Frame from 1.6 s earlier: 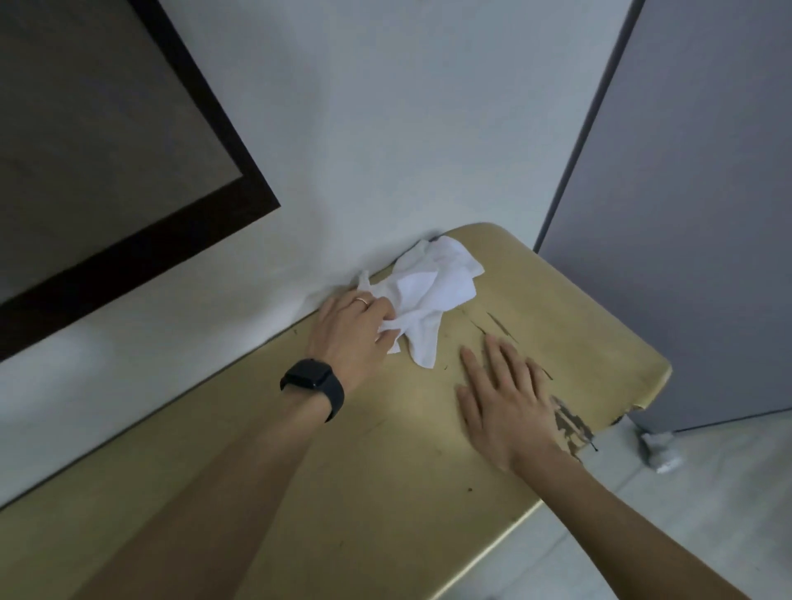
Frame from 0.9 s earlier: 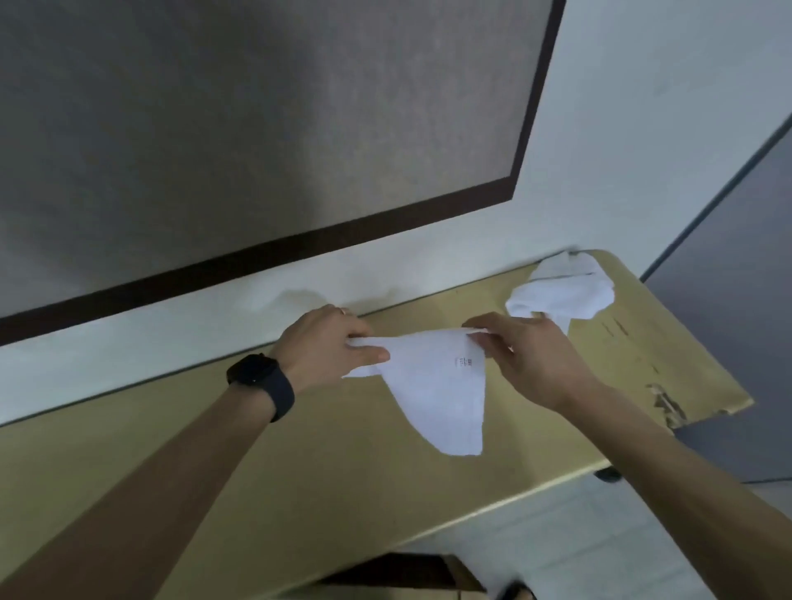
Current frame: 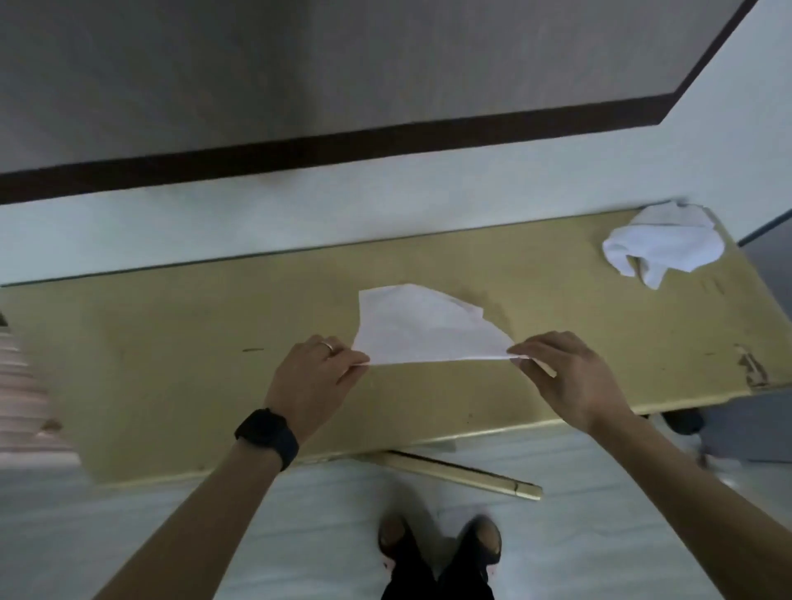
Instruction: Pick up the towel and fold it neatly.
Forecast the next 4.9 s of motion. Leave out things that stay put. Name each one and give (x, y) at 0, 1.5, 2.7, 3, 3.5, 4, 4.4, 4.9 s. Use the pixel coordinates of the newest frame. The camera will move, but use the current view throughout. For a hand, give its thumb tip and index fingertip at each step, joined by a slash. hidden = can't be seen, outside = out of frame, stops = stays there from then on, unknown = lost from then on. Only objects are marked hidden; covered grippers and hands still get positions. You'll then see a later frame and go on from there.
small white towel: (421, 328) (415, 358) (423, 330) (420, 335) (417, 345) (412, 337) (409, 332) (409, 329)
left hand: (360, 364)/(359, 366) (361, 329)/(351, 318) (385, 398)/(385, 395) (379, 391)/(382, 396) (399, 367)/(402, 365) (378, 302)/(377, 305) (373, 298)/(373, 303) (376, 299)/(365, 306)
right hand: (519, 361)/(512, 354) (480, 321)/(492, 315) (449, 402)/(450, 394) (463, 398)/(458, 398) (453, 359)/(452, 361) (433, 292)/(431, 295) (429, 284)/(431, 294) (432, 279)/(442, 288)

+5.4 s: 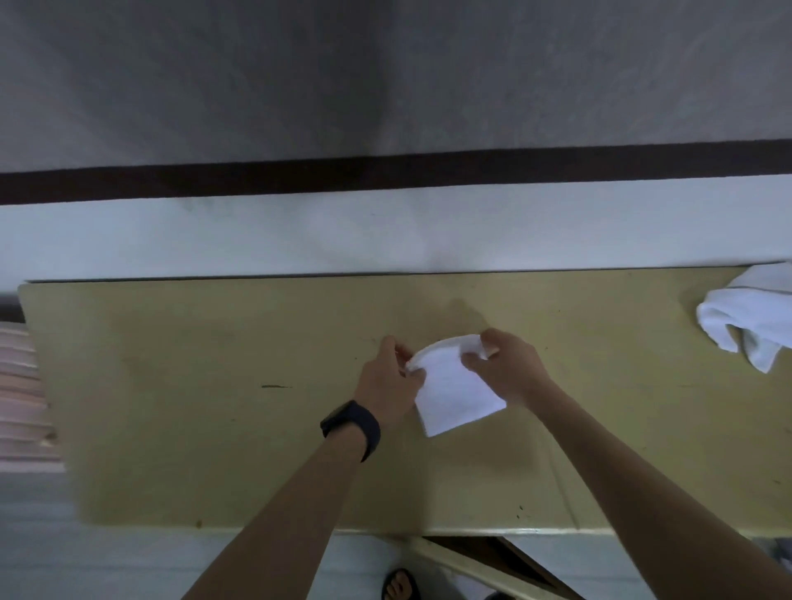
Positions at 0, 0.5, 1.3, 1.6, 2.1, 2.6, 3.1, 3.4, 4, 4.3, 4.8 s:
small white towel: (453, 386) (224, 388) hidden hidden hidden hidden hidden hidden hidden hidden hidden
left hand: (419, 368)/(410, 356) (15, 437)/(52, 365) unknown
right hand: (468, 354)/(474, 342) (185, 386)/(138, 310) unknown

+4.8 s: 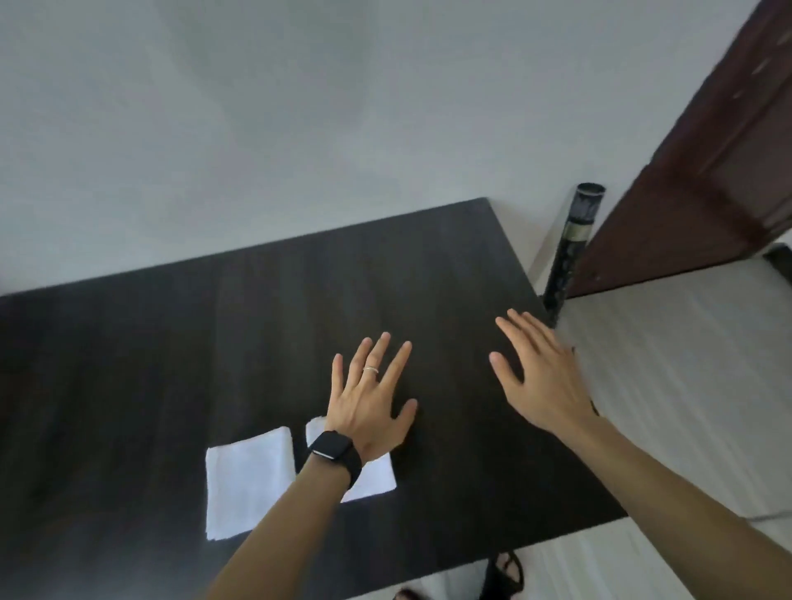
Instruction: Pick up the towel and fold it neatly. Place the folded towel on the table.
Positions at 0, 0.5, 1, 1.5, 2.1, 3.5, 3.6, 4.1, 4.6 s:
left hand: (416, 396)/(407, 338) outside unknown
right hand: (495, 354)/(501, 321) outside unknown

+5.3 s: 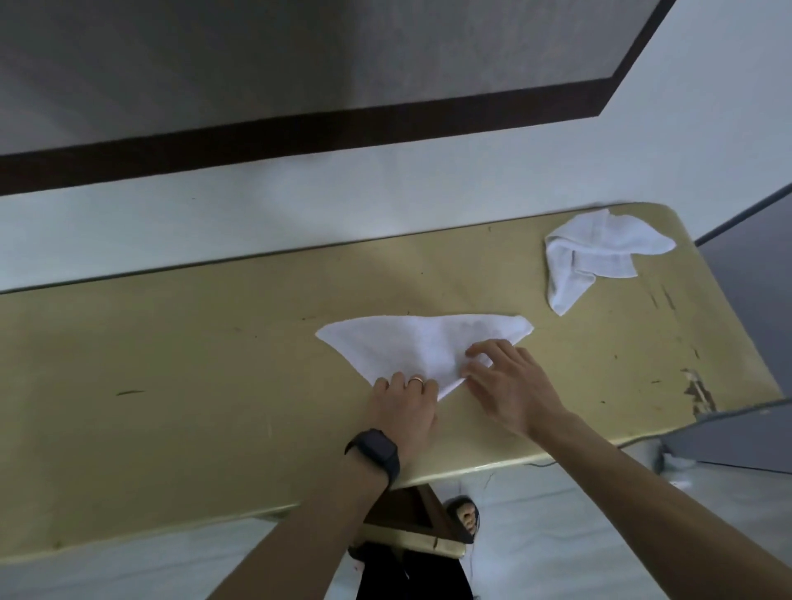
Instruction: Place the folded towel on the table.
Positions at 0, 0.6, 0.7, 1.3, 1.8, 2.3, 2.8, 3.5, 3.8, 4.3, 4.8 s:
small white towel: (421, 346) (399, 272) (378, 248) (378, 384) (343, 317) (356, 362) (380, 387) (386, 392) (370, 340) (356, 327) (359, 354)
left hand: (428, 423)/(422, 405) (304, 202)/(309, 194) (273, 176)/(272, 178) (259, 429)/(265, 424) (186, 263)/(206, 269) (267, 415)/(266, 416) (295, 351)/(303, 348) (310, 353)/(305, 351) (281, 308)/(288, 296) (241, 378)/(259, 362) (251, 432)/(262, 408)
right hand: (474, 379)/(471, 374) (539, 241)/(523, 216) (558, 207)/(541, 184) (490, 421)/(486, 423) (474, 250)/(468, 252) (460, 404)/(456, 408) (456, 344)/(451, 347) (458, 352)/(457, 348) (454, 317)/(444, 307) (446, 362)/(436, 346) (464, 408)/(448, 393)

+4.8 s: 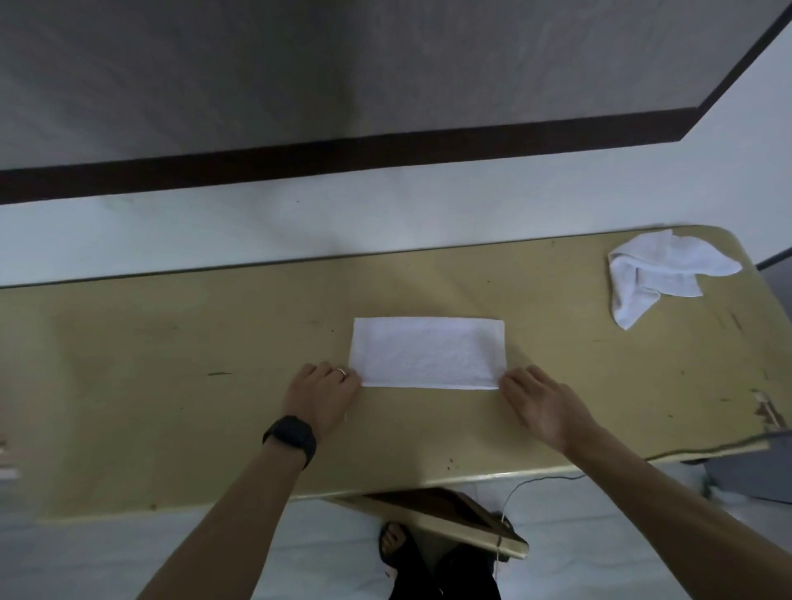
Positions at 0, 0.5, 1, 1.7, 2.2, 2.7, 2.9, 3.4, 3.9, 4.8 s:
small white towel: (428, 353) (442, 353) (449, 334) (453, 365) (450, 350) (452, 343) stops
left hand: (326, 418)/(337, 397) (434, 340)/(409, 325) (478, 411)/(465, 391) (447, 446)/(439, 450) (415, 315)/(416, 320) (431, 316)/(419, 307) (419, 312)/(420, 307) (429, 319)/(434, 309) (427, 319)/(428, 314) (411, 296)/(407, 298)
right hand: (529, 412)/(515, 395) (498, 340)/(486, 333) (529, 405)/(509, 377) (523, 428)/(515, 426) (482, 319)/(480, 314) (476, 307)/(474, 296) (477, 307)/(474, 295) (476, 311)/(468, 307) (479, 302)/(471, 295) (478, 307)/(481, 303)

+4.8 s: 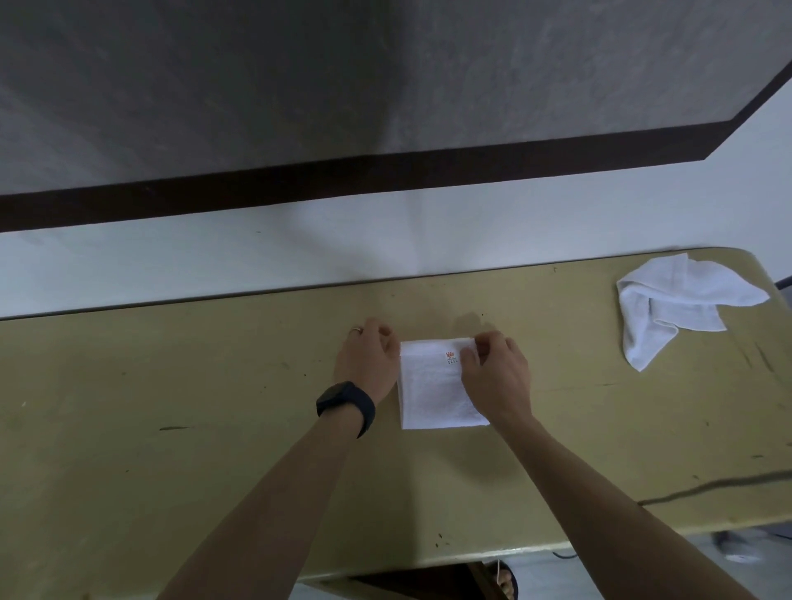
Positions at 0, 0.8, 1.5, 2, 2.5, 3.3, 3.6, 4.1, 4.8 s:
small white towel: (437, 385) (280, 360) hidden hidden hidden hidden hidden hidden hidden
left hand: (394, 336)/(390, 337) (196, 342)/(199, 309) unknown
right hand: (470, 348)/(474, 342) (279, 292)/(281, 300) unknown

